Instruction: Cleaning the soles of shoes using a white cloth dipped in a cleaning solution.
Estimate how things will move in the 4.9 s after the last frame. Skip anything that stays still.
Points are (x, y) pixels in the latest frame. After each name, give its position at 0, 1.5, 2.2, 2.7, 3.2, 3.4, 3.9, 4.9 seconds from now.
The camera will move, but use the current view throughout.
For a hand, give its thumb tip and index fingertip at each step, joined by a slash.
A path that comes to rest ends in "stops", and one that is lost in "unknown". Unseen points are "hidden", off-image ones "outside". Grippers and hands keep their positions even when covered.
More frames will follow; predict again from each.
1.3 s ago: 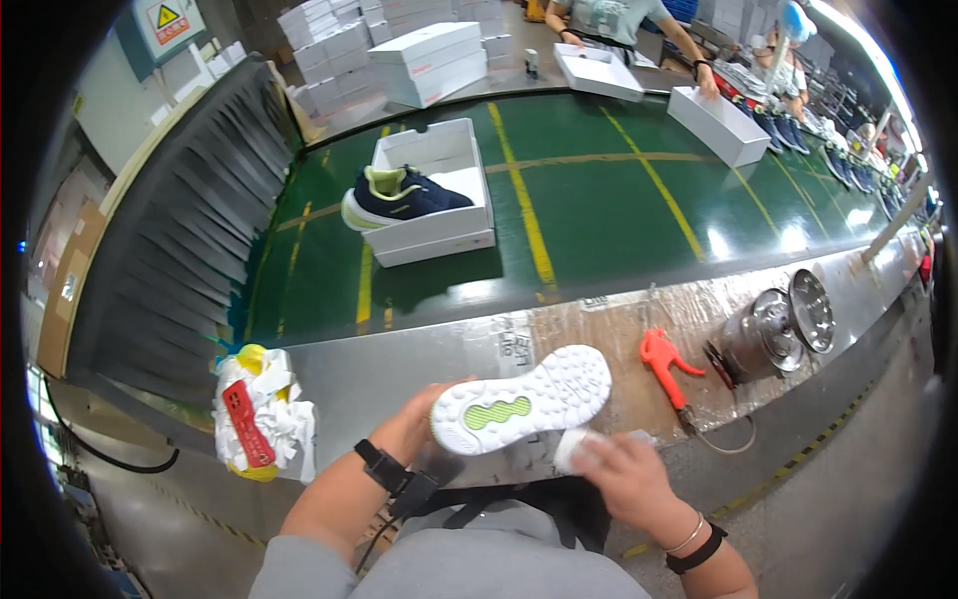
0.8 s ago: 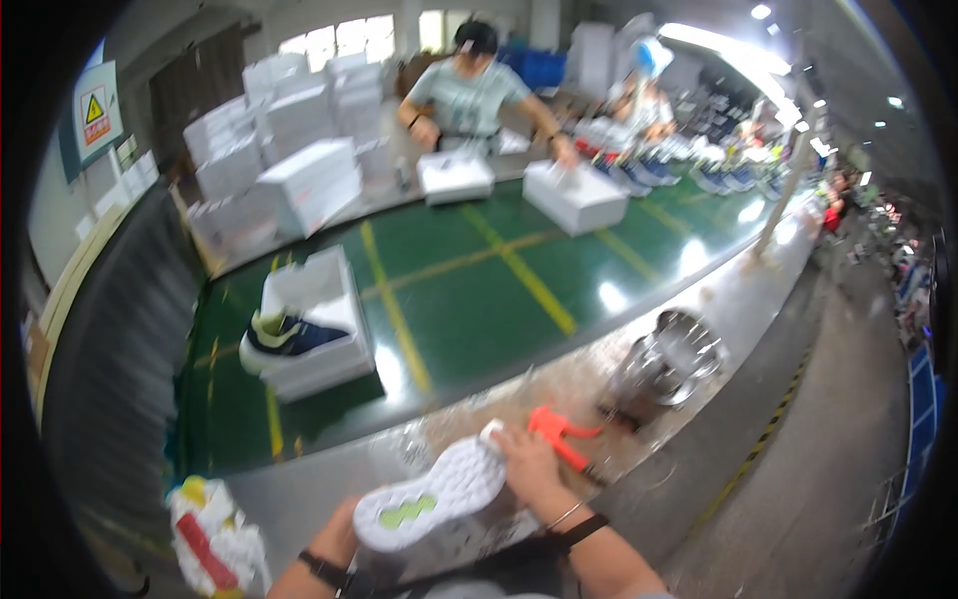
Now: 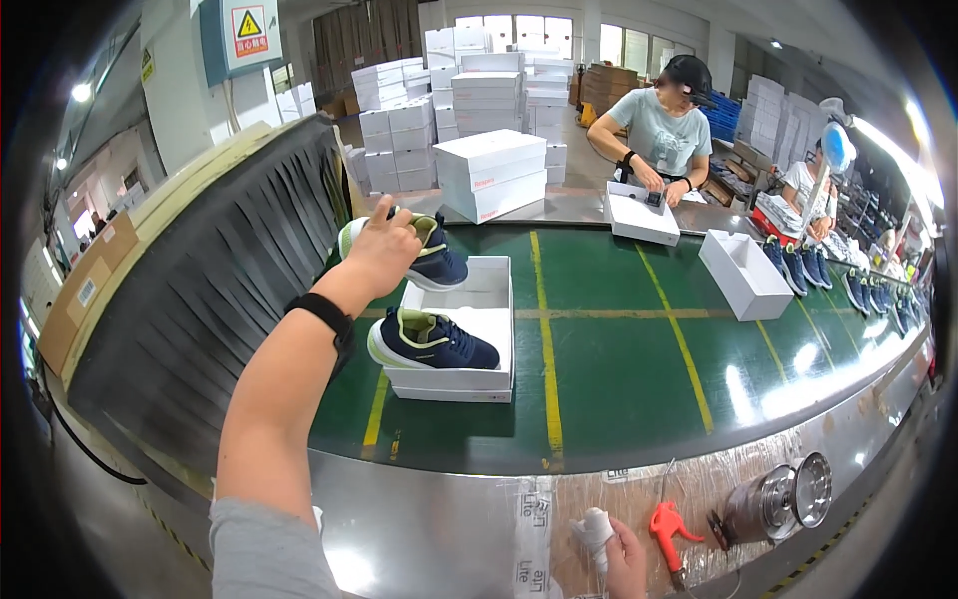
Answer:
white cleaning cloth: (596, 533) (802, 485) (794, 485) (809, 481) (797, 491) (807, 487) stops
navy sneaker with white sole: (410, 252) (415, 308) stops
left hand: (400, 257)/(402, 252) (508, 547)/(511, 539) (490, 584)/(497, 574) (485, 590)/(495, 571) (490, 594)/(504, 577) outside/(507, 585) outside/(507, 580) outside/(515, 582)
right hand: (610, 538)/(600, 522) (802, 501)/(811, 484) (795, 499)/(796, 490) (814, 494)/(818, 481) (803, 499)/(807, 489) stops

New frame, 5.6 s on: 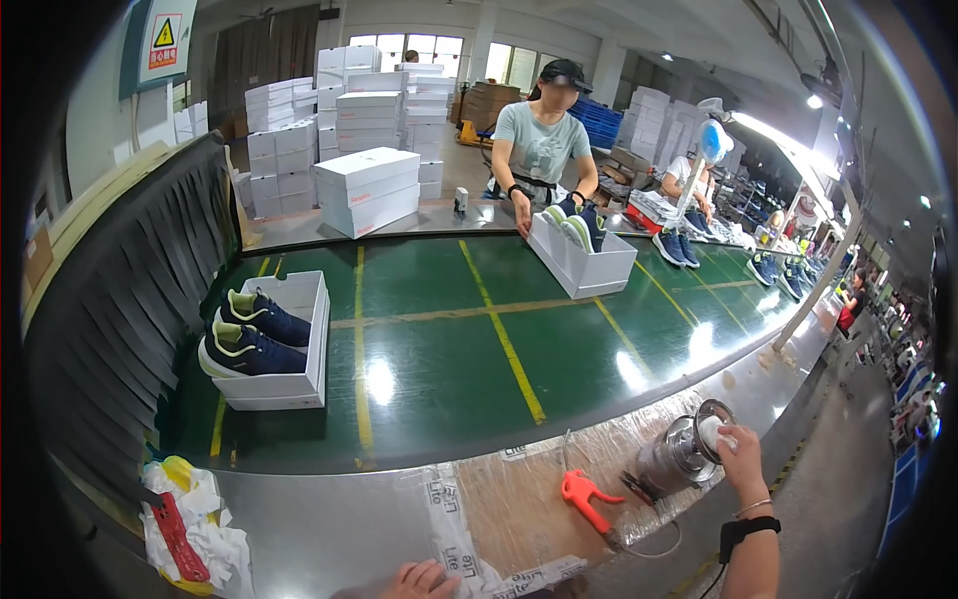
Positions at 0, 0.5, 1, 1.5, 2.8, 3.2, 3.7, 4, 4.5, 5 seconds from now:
white open shoebox: (277, 344) (277, 344) (277, 344) (277, 344) (277, 344) (277, 344) (277, 344) (277, 344) (245, 333) (226, 337)
left hand: outside/(453, 580) outside/(451, 578) outside/(452, 578) outside/(450, 577) outside/(447, 578) outside/(446, 574) (399, 515)/(393, 496) (243, 395)/(230, 418) (238, 370)/(236, 379) (451, 365)/(458, 328)

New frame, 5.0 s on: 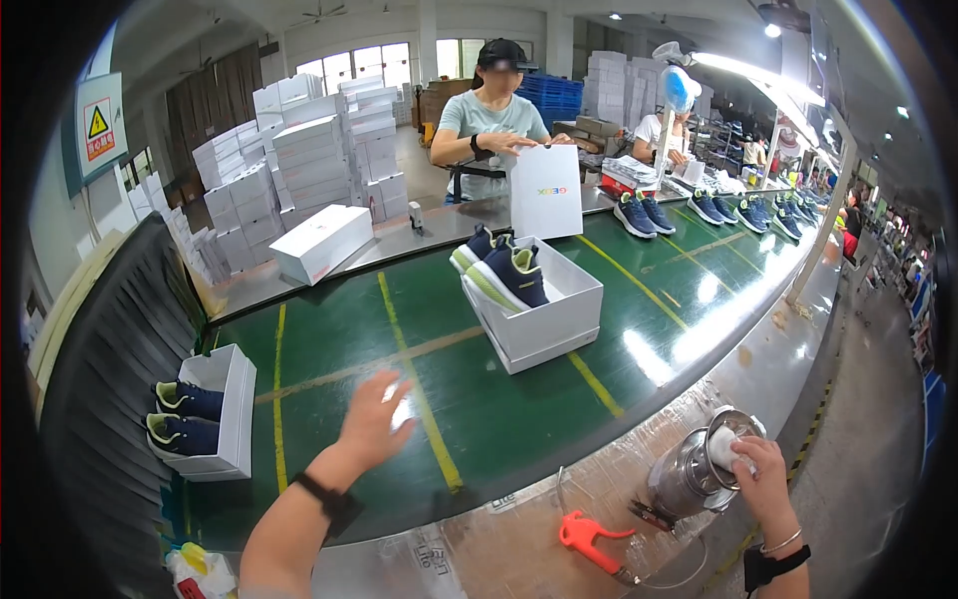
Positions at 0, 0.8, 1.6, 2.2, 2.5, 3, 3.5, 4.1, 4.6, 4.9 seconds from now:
white cleaning cloth: (729, 449) (723, 451) (718, 450) (727, 440) (614, 520) (508, 538) (472, 575) (494, 546) (503, 521) (422, 582)
white open shoebox: (536, 310) (527, 313) (473, 358) stops
navy sneaker with white sole: (506, 280) (506, 280) (443, 314) (420, 478) (442, 586) (443, 591) (439, 588) (439, 585) (451, 594) (456, 591)
left hand: (409, 423)/(406, 382) (504, 336)/(497, 332) (442, 321)/(458, 292) (378, 442)/(375, 417) (405, 564)/(423, 564) (402, 571)/(418, 571) (396, 571)/(416, 571) (397, 575)/(416, 575) (407, 569)/(415, 568) (404, 571)/(413, 568)
right hand: (739, 466)/(738, 449) (736, 473)/(734, 454) (730, 471)/(727, 455) (744, 450)/(740, 432) (639, 538)/(636, 516) (525, 558)/(518, 534) outside/(483, 585) (518, 564)/(506, 545) (523, 540)/(515, 516) outside/(430, 588)

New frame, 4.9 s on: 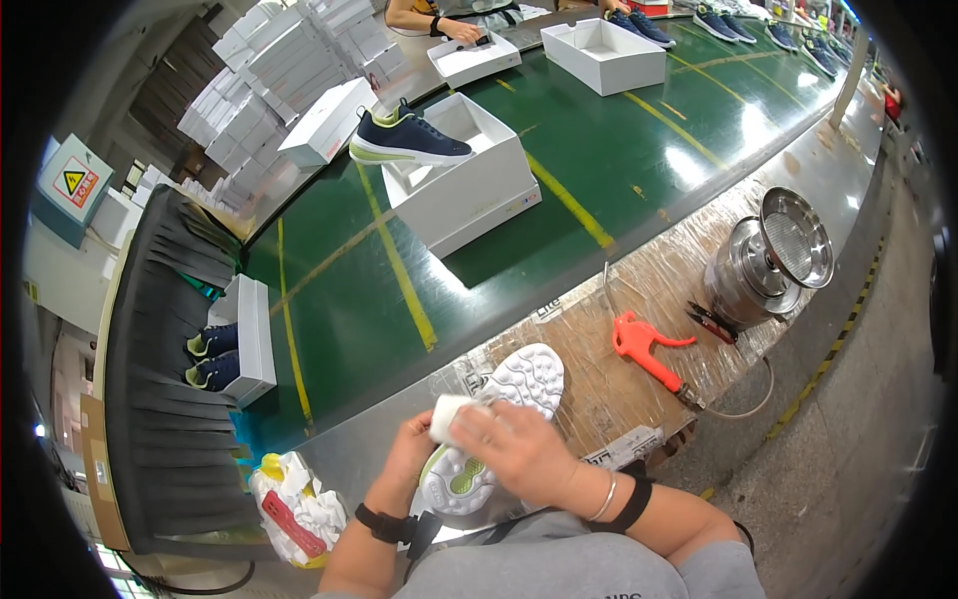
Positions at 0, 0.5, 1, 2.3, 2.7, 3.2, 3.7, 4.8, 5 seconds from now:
white cleaning cloth: (452, 419) (523, 370) (395, 475) (570, 326) (551, 249) (412, 207) (464, 332) (548, 341) (552, 330)
navy sneaker with white sole: (493, 428) (481, 429) (480, 411) (294, 250) (319, 250) (354, 318) (253, 230) (302, 271) (302, 271)
navy sneaker with white sole: (409, 139) (409, 139) (409, 139) (409, 139) (409, 139) (409, 139) (409, 139) (366, 182) (371, 175)
left hand: (448, 415)/(458, 410) (445, 410)/(458, 409) (438, 407)/(460, 404) (290, 238)/(308, 231) (310, 242)/(324, 233) (345, 273)/(358, 264) (281, 229)/(276, 202) (341, 183)/(341, 182) (340, 177)/(340, 176)
right hand: (494, 448)/(460, 425) (548, 403)/(534, 376) (446, 492)/(407, 476) (589, 336)/(582, 311) (583, 273)/(575, 238) (462, 246)/(421, 206) (505, 366)/(471, 338) (572, 360)/(562, 337) (575, 352)/(564, 330)

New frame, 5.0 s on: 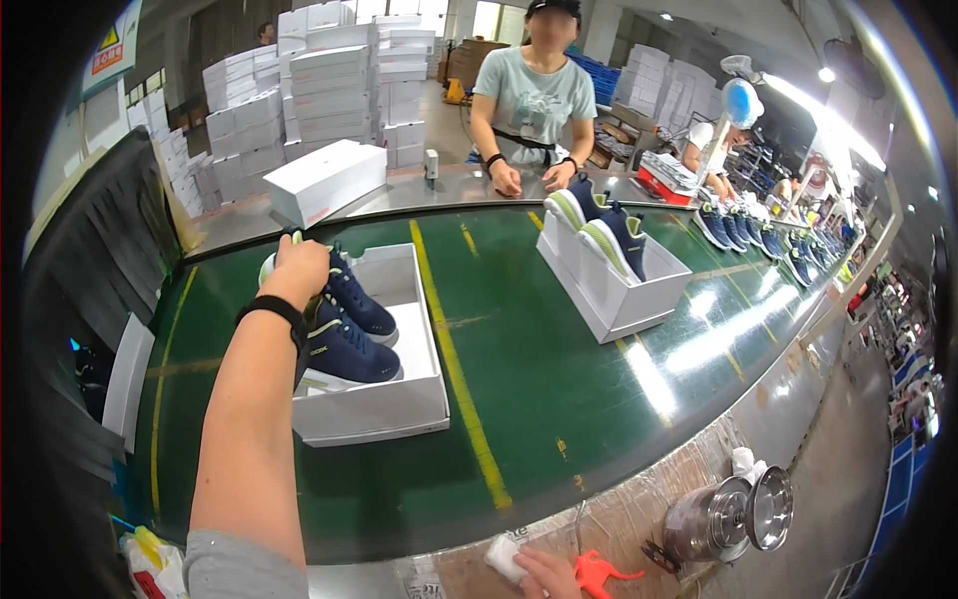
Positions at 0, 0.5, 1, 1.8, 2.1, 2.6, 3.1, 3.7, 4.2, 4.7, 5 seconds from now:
white cleaning cloth: (506, 556) (524, 590) outside outside outside outside outside outside outside outside outside
navy sneaker with white sole: (344, 292) (284, 201) outside outside outside outside outside outside outside outside hidden
left hand: (309, 276)/(310, 271) (252, 217)/(241, 210) outside outside outside outside (412, 594)/(441, 598) (305, 564)/(346, 574) outside (287, 576)/(315, 590) (107, 426)/(112, 411)
right hand: (526, 581)/(520, 559) outside/(544, 584) outside outside outside outside outside outside outside outside outside

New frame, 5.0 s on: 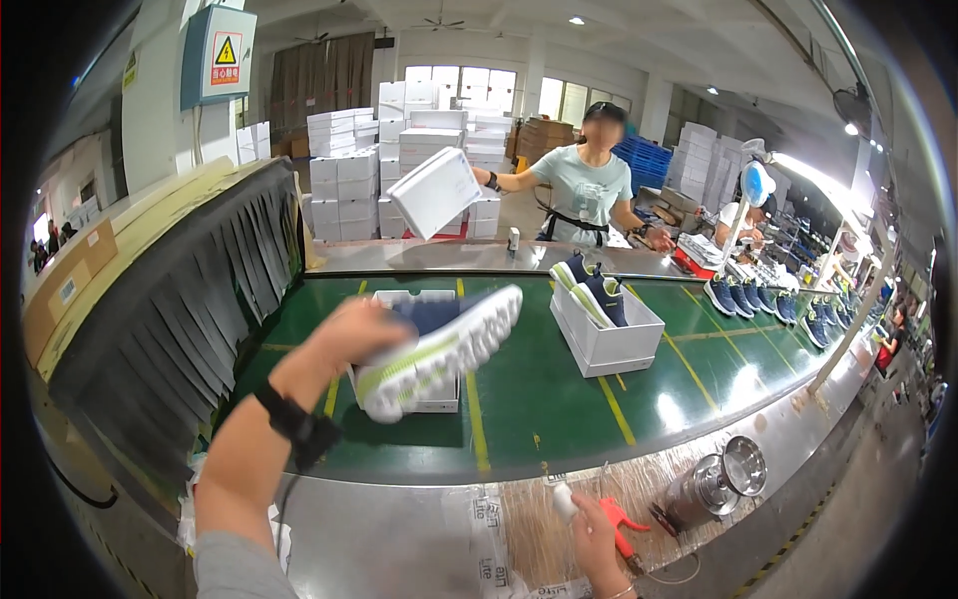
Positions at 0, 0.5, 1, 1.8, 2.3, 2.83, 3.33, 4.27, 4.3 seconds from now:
white cleaning cloth: (564, 499) (549, 514) (531, 507) (720, 487) (748, 459) stops
navy sneaker with white sole: (437, 350) (384, 253) (396, 313) (387, 312) stops
left hand: (411, 333)/(404, 329) (373, 258)/(375, 256) (366, 304)/(367, 307) (479, 538)/(480, 523) (472, 560)/(474, 546) (469, 580)/(478, 563) outside/(486, 586) outside/(494, 588) outside/(495, 588)
right hand: (578, 520)/(575, 502) (564, 517)/(559, 508) (549, 514)/(544, 503) (727, 502)/(736, 484) (754, 471)/(759, 458) (737, 469)/(734, 464) (742, 472)/(744, 464) stops

